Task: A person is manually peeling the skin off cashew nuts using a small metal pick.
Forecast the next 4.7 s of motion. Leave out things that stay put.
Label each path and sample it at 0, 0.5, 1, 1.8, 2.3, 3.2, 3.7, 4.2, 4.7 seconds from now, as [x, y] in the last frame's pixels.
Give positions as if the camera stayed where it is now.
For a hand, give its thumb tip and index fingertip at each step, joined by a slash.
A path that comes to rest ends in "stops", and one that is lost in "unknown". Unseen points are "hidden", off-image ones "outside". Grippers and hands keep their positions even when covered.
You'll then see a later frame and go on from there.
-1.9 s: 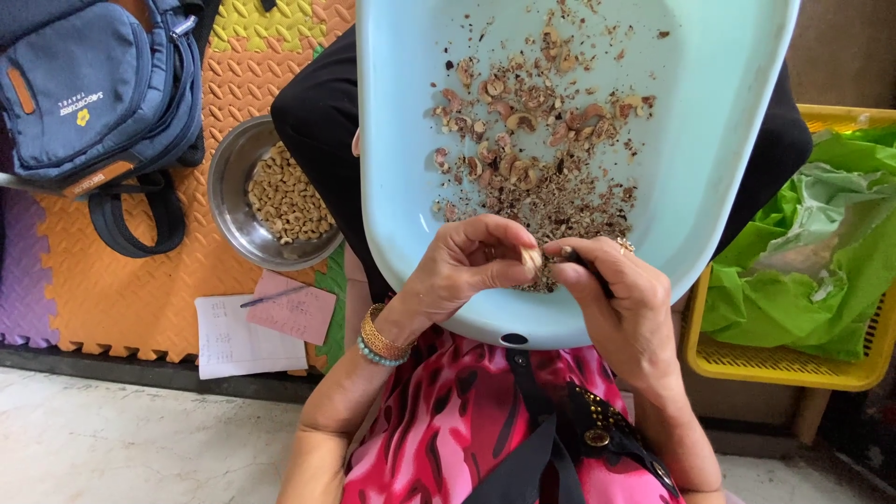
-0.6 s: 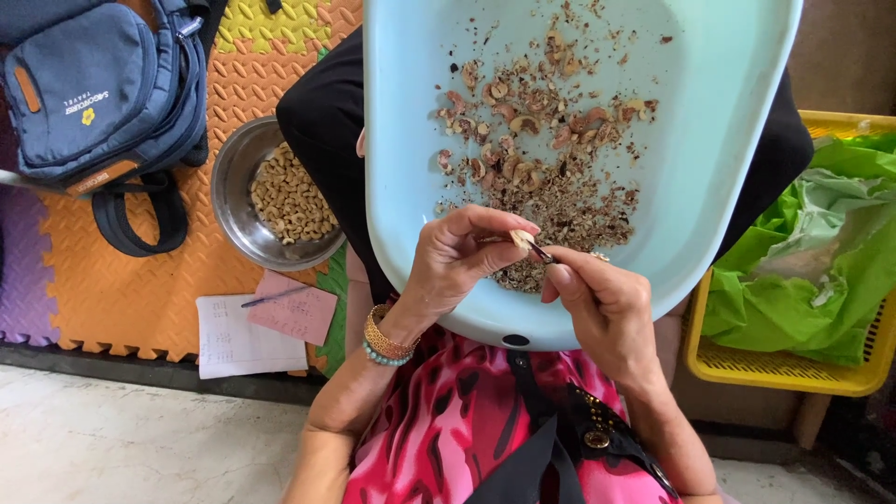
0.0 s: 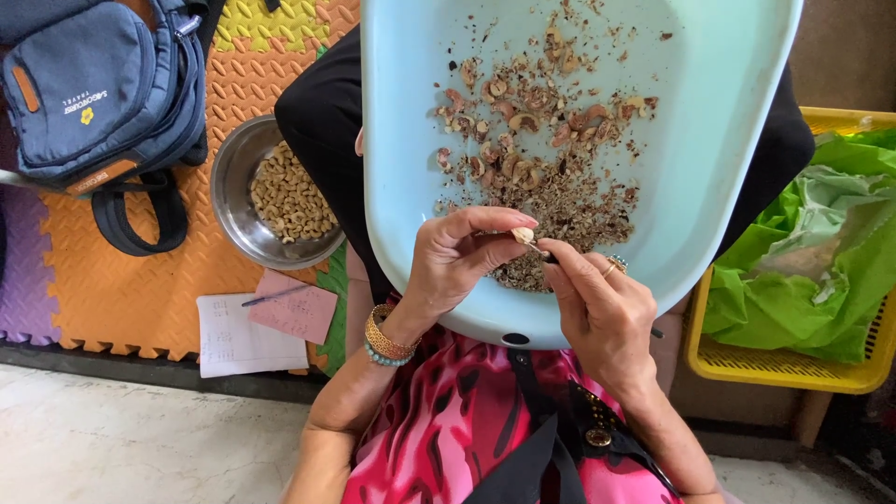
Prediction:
small metal pick with black handle: [552, 259] [547, 251] [573, 252] [576, 245] [575, 254] [590, 253] [596, 255] [594, 239] [585, 254]
pale cashew nut: [522, 235] [520, 230] [529, 245] [539, 266] [534, 259] hidden hidden hidden hidden
curved cashew nut with brown skin: [524, 120] [524, 120] [524, 120] [524, 120] [524, 120] [524, 120] [544, 160] [568, 209] [562, 226]
left hand: [525, 252]/[522, 225] [521, 245]/[520, 214] [523, 247]/[537, 222] [531, 267]/[545, 255] [526, 267]/[539, 245] [371, 140]/[366, 142] [514, 125]/[524, 116] [557, 227]/[574, 205] [550, 252]/[560, 217]
right hand: [554, 263]/[542, 244] [554, 255]/[546, 235] [549, 258]/[554, 229] [555, 243]/[557, 240] [576, 255]/[559, 250] [588, 258]/[578, 243] [589, 258]/[582, 243] [594, 242]/[583, 224] [590, 259]/[577, 236]

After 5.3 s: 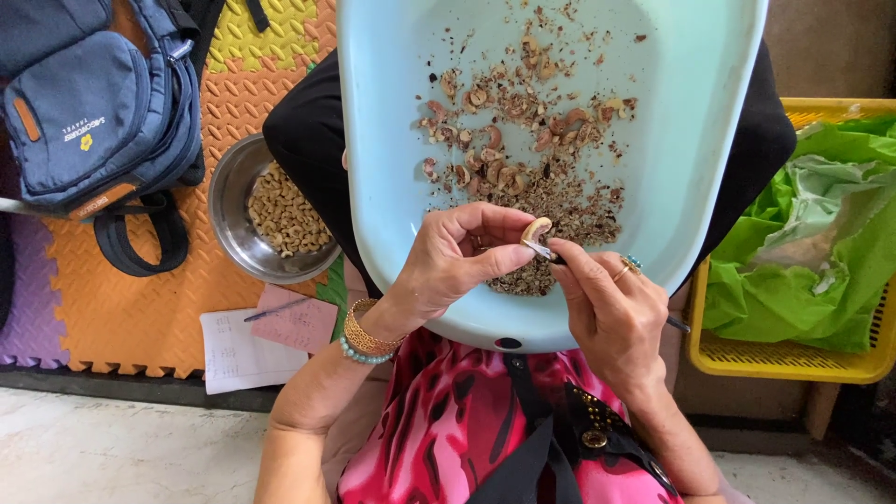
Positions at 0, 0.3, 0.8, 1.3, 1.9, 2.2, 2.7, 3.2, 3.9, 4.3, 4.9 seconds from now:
small metal pick with black handle: [559, 259] [553, 260] [548, 259] [558, 235] [547, 265] [544, 265] [531, 262] [519, 256] [524, 247] [512, 251] [511, 261]
curved cashew nut with brown skin: [535, 231] [530, 232] [522, 233] [520, 254] [516, 238] [516, 237] [500, 238] [487, 240] [485, 248] [495, 255] [483, 241]
left hand: [533, 255]/[532, 221] [528, 259]/[527, 223] [526, 258]/[520, 223] [525, 276]/[517, 240] [512, 264]/[507, 228] [511, 262]/[509, 228] [500, 263]/[496, 228] [489, 264]/[484, 232] [490, 271]/[482, 236] [485, 259]/[484, 232] [485, 260]/[474, 233]
right hand: [562, 262]/[553, 242] [555, 262]/[550, 245] [553, 261]/[545, 246] [565, 240]/[554, 220] [551, 266]/[543, 253] [547, 265]/[541, 252] [535, 263]/[527, 250] [526, 260]/[516, 245] [527, 249]/[514, 236] [519, 255]/[510, 238] [518, 264]/[510, 250]

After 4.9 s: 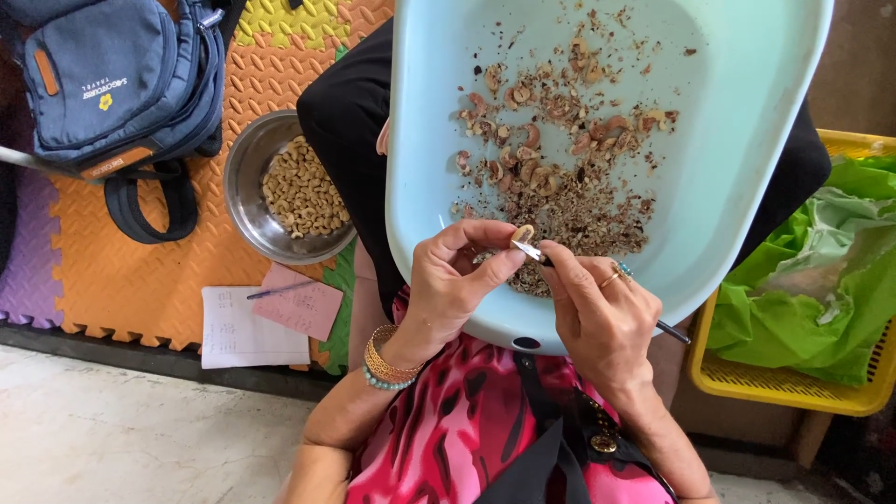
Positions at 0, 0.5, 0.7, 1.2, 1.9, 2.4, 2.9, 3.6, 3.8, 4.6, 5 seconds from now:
small metal pick with black handle: [547, 260] [546, 266] [547, 267] [543, 264] [561, 234] [545, 258] [546, 244] [549, 266] [548, 265] [562, 255] [554, 262]
curved cashew nut with brown skin: [522, 238] [520, 245] [519, 245] [517, 243] [524, 264] [518, 243] [520, 251] [517, 249] [518, 250] [518, 252] [513, 244]
left hand: [524, 257]/[513, 230] [522, 266]/[511, 239] [521, 267]/[508, 242] [519, 266]/[505, 244] [533, 275]/[517, 258] [525, 262]/[508, 240] [528, 264]/[513, 248] [520, 263]/[507, 241] [520, 262]/[507, 242] [520, 265]/[507, 244] [508, 250]/[509, 225]
right hand: [554, 265]/[548, 249] [551, 270]/[545, 254] [552, 269]/[543, 254] [549, 267]/[541, 252] [565, 243]/[558, 224] [550, 262]/[542, 248] [556, 254]/[543, 233] [555, 269]/[544, 256] [551, 265]/[543, 253] [568, 260]/[559, 245] [555, 265]/[544, 254]

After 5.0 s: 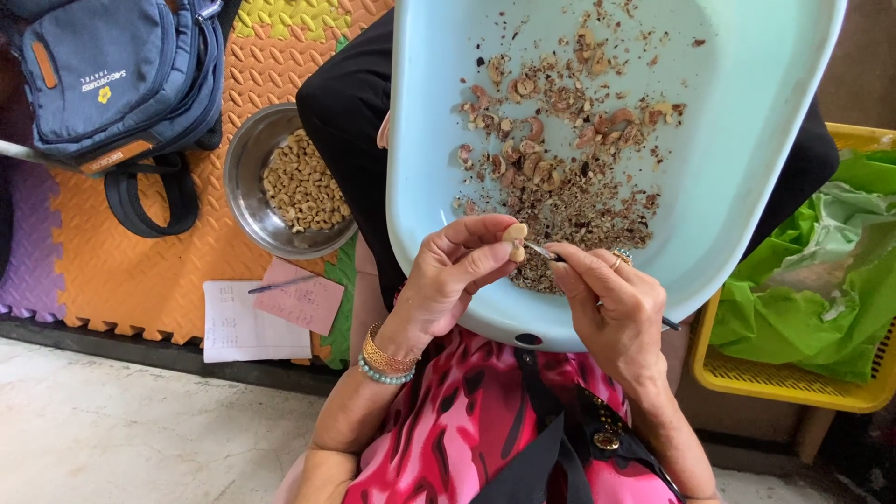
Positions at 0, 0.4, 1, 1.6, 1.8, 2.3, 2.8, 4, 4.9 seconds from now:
small metal pick with black handle: [557, 258] [553, 264] [549, 274] [545, 275] [545, 271] [560, 262] stops
left hand: [510, 246]/[512, 220] [514, 263]/[515, 224] [512, 266]/[518, 231] [509, 273]/[516, 239] [510, 273]/[517, 239] [517, 265]/[520, 231] [516, 271]/[520, 233] [519, 266]/[516, 229] [515, 256]/[518, 226]
right hand: [558, 261]/[547, 250] [556, 270]/[545, 257] [549, 280]/[542, 267] [546, 281]/[540, 265] [548, 275]/[540, 259] [564, 266]/[558, 253] stops

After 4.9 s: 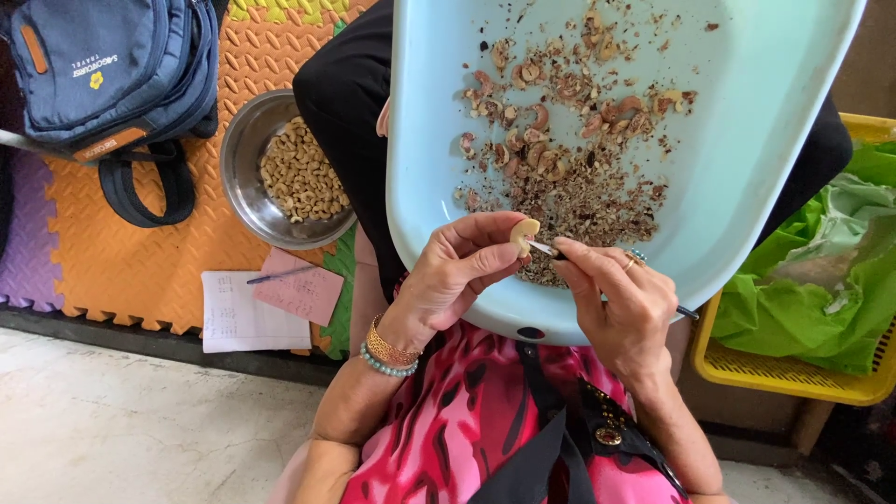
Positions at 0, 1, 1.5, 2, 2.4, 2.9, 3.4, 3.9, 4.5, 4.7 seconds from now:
curved cashew nut with brown skin: [522, 235] [523, 239] [528, 251] [534, 249] [535, 252] [532, 250] stops
left hand: [518, 250]/[521, 219] [511, 251]/[522, 221] [517, 265]/[528, 232] [532, 273]/[536, 231] [535, 279]/[540, 228] [533, 274]/[536, 230] [528, 276]/[530, 232] stops

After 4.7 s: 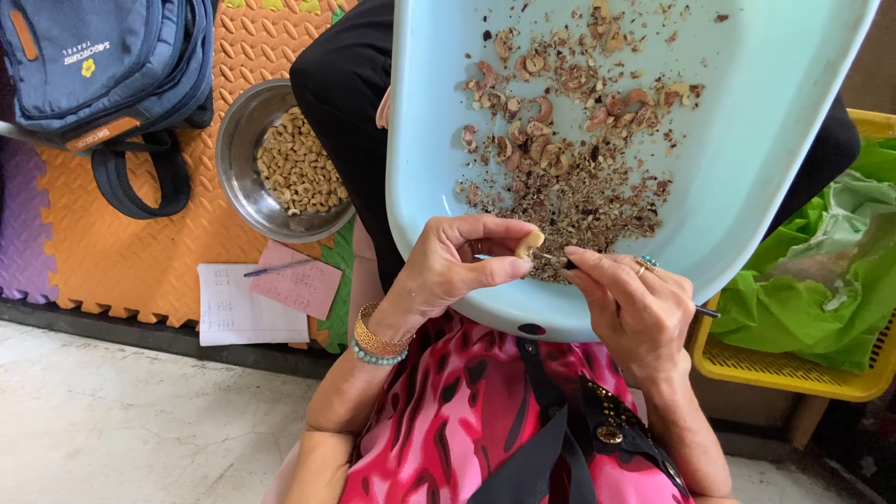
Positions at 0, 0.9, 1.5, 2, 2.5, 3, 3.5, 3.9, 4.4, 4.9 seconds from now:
left hand: [527, 272]/[528, 230] [531, 271]/[539, 227] [533, 270]/[541, 223] [538, 262]/[541, 214] [534, 268]/[538, 222] [522, 268]/[537, 233] [517, 265]/[533, 229] [529, 264]/[527, 215] [533, 263]/[528, 218] [526, 262]/[523, 226]

